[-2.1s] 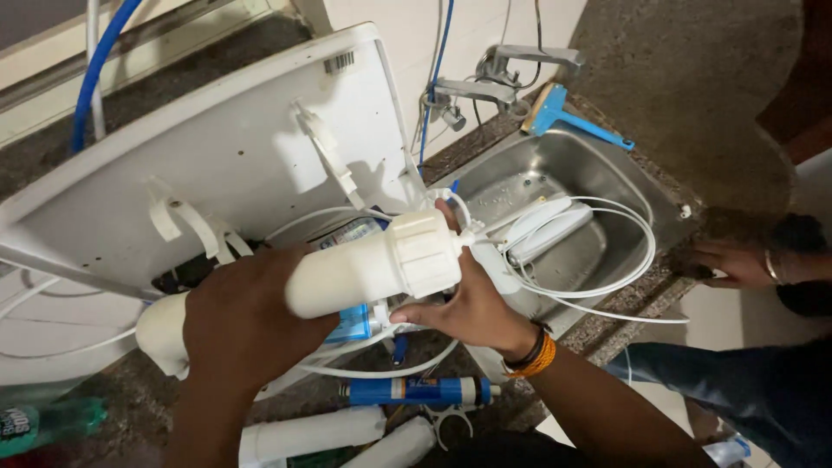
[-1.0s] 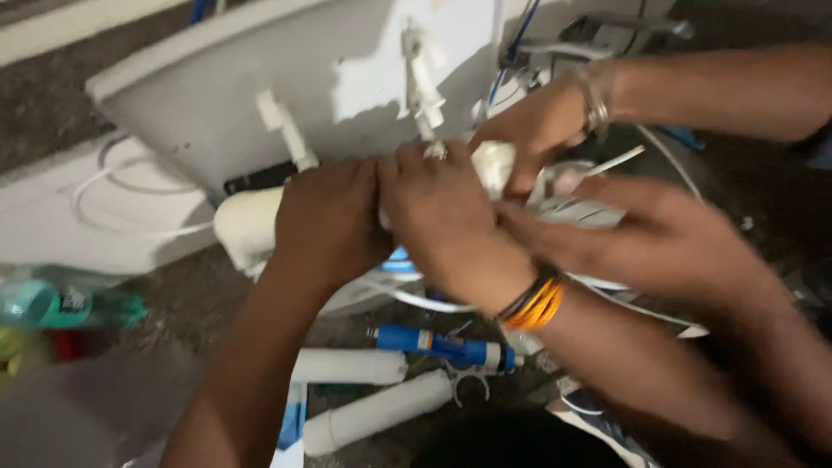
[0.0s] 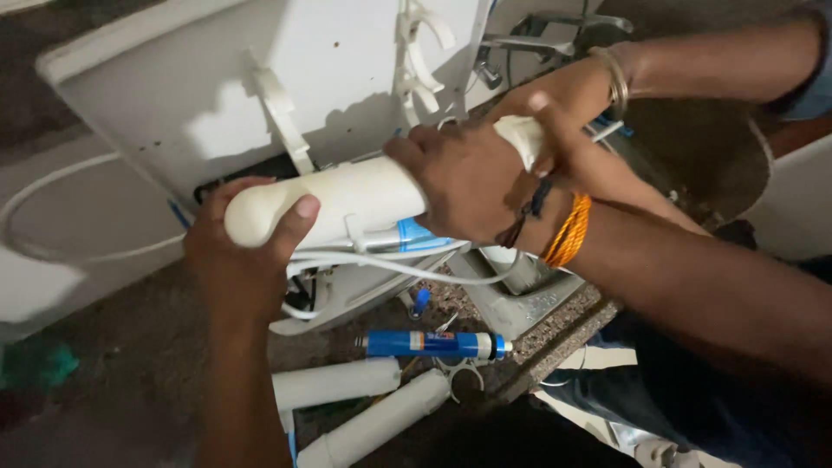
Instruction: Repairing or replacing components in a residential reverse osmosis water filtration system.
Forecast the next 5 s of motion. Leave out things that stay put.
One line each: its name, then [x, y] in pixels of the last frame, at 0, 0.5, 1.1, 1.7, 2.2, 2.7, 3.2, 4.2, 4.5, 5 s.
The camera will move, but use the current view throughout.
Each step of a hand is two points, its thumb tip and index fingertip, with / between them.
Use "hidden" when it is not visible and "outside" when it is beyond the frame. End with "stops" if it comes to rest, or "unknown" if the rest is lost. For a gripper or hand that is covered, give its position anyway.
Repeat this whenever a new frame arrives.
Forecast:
white cylindrical membrane housing: [374, 186] [369, 186] [354, 197] [364, 201] [387, 187] [397, 188] [407, 174] [423, 173] stops
white ribbed housing cap: [517, 140] [504, 126] [475, 97] [522, 140] [561, 174] [570, 164] [588, 164] [583, 176] [585, 175] [595, 176]
left hand: [316, 204]/[273, 188] [304, 180]/[277, 194] [290, 189]/[276, 225] [331, 211]/[297, 204] [399, 188]/[411, 149] [403, 189]/[420, 157] [416, 184]/[436, 150] [438, 196]/[458, 147] [442, 194]/[461, 147] [444, 181]/[463, 150]
right hand: [417, 208]/[393, 145] [421, 203]/[393, 151] [422, 204]/[379, 157] [437, 221]/[390, 177] [498, 190]/[461, 146] [531, 230]/[518, 159] [549, 236]/[544, 168] [559, 228]/[547, 158] [549, 249]/[573, 193] [562, 235]/[571, 158]

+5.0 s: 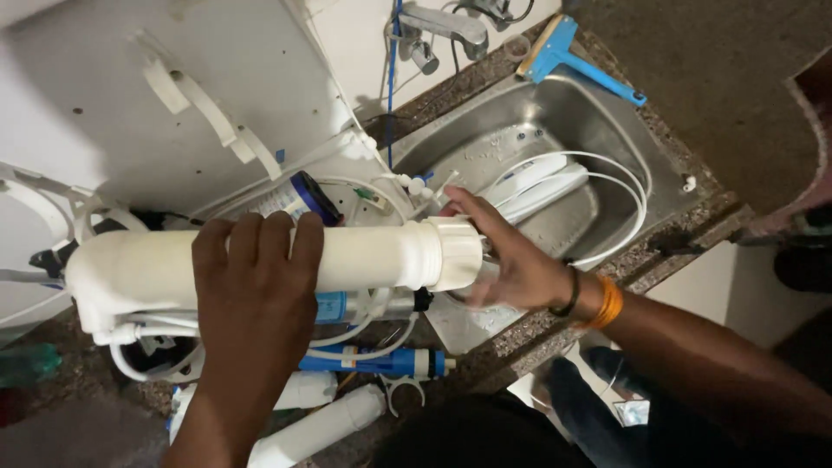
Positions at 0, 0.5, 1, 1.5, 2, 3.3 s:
white cylindrical membrane housing: [254, 264] [254, 262] [262, 261] [289, 252] [295, 247] [248, 244]
white ribbed housing cap: [455, 254] [456, 255] [472, 261] [517, 267] [506, 305] [487, 345]
left hand: [288, 258]/[305, 218] [290, 270]/[308, 217] [294, 273]/[307, 220] [296, 257]/[301, 233] [288, 259]/[288, 237] [263, 244]/[276, 229]
right hand: [455, 292]/[465, 195] [477, 273]/[474, 189] [469, 298]/[469, 217] [507, 300]/[562, 254] [534, 284]/[521, 288] [366, 357]/[371, 346]

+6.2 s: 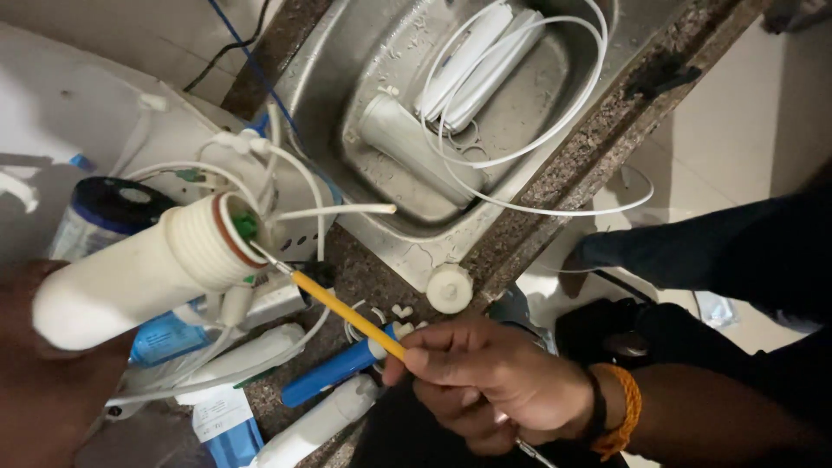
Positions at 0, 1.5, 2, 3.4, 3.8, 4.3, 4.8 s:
white cylindrical membrane housing: [98, 289] [133, 252] [142, 263] [133, 250] [143, 248] [84, 309] [24, 371]
yellow screwdriver shaft: [358, 321] [322, 110] [337, 117] [554, 36] outside outside [569, 17]
used white membrane cartridge with blue band and green tip: [243, 225] [305, 168] [323, 177] [445, 99] [469, 84] [480, 76] [500, 77]
left hand: [93, 311]/[70, 281] [94, 278]/[62, 252] [137, 287]/[107, 256] [119, 299]/[83, 237] [126, 275]/[98, 244] [116, 307]/[62, 262] [74, 340]/[22, 308]
right hand: [416, 354]/[395, 387] [337, 188]/[324, 158] [332, 178]/[317, 174] [542, 34]/[540, 58] [522, 31]/[533, 42] [540, 14]/[552, 29] [571, 38]/[574, 27]

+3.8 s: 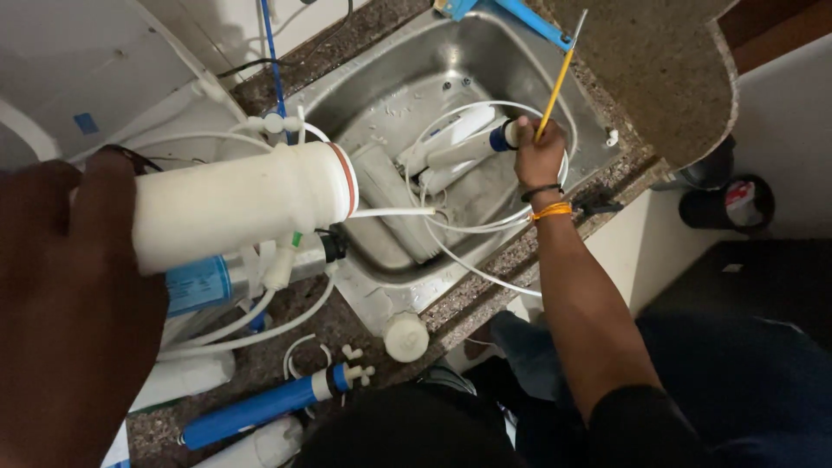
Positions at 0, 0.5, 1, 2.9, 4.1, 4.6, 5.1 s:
white cylindrical membrane housing: [156, 218] [89, 268] outside hidden hidden hidden hidden
yellow screwdriver shaft: [553, 101] [552, 82] [548, 119] [555, 251] [503, 194] [513, 241] [403, 329]
used white membrane cartridge with blue band and green tip: [468, 148] [477, 144] [485, 149] stops
left hand: [125, 243]/[112, 202] [120, 274]/[92, 209] [69, 301]/[34, 249] unknown
right hand: [522, 119]/[527, 130] [534, 110]/[540, 125] [547, 135]/[549, 128] [563, 199]/[562, 211] [511, 226]/[505, 211] [528, 269]/[507, 241] [433, 333]/[435, 320]

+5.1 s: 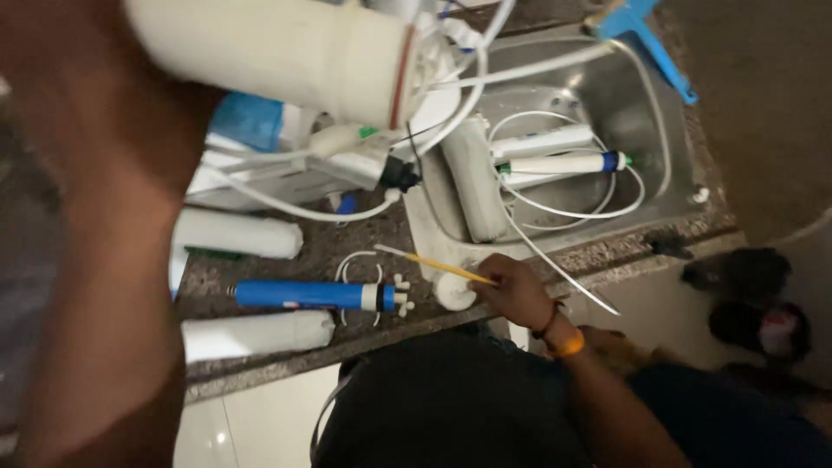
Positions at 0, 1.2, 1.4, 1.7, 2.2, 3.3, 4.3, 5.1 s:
white cylindrical membrane housing: hidden [230, 100] [237, 65] [199, 48] [165, 59] [181, 71] [174, 78] [127, 68]
yellow screwdriver shaft: [449, 268] [462, 156] [454, 101] [422, 40] [409, 41] [431, 106] [419, 105] [546, 151]
green screwdriver handle: [214, 254] [214, 254] [214, 254] [214, 254] [192, 256] [414, 289] [401, 289] [476, 304]
right hand: [474, 282]/[479, 273] [419, 235]/[418, 187] [412, 177]/[404, 172] [399, 146]/[385, 156] [405, 142]/[389, 157] [438, 128]/[398, 164] [423, 141]/[383, 167] [538, 184]/[494, 177]

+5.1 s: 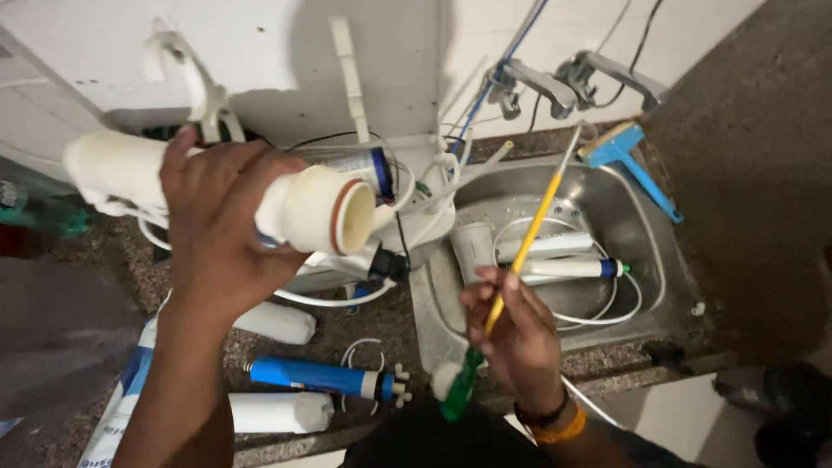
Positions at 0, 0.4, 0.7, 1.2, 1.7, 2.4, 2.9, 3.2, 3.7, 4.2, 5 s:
white cylindrical membrane housing: [214, 189] [210, 177] [217, 159] [209, 159] [218, 186] [210, 192] [209, 197] [210, 193] [217, 191] [217, 176] [227, 157]
yellow screwdriver shaft: [523, 254] [518, 294] [506, 276] [519, 254] [458, 306] [600, 236] [514, 291] [506, 283] [471, 307] [461, 315] [495, 329]
green screwdriver handle: [462, 385] [462, 399] [455, 396] [490, 375] [528, 367] [558, 354] [568, 348] [536, 369] [516, 369] [512, 375] [532, 383]
left hand: [322, 236]/[307, 163] [317, 201]/[257, 132] [319, 194]/[271, 122] [315, 194]/[282, 124] [317, 212]/[281, 169] [309, 218]/[277, 177] [313, 228]/[288, 185] [313, 227]/[292, 187] [318, 224]/[295, 181] [322, 213]/[290, 167] [306, 204]/[272, 149]
right hand: [517, 280]/[480, 271] [505, 351]/[500, 306] [472, 366]/[483, 291] [496, 340]/[505, 289] [500, 355]/[497, 326] [563, 312]/[558, 296] [567, 319]/[537, 313] [506, 348]/[512, 327] [487, 353]/[480, 325] [479, 363]/[475, 341] [498, 363]/[501, 341]

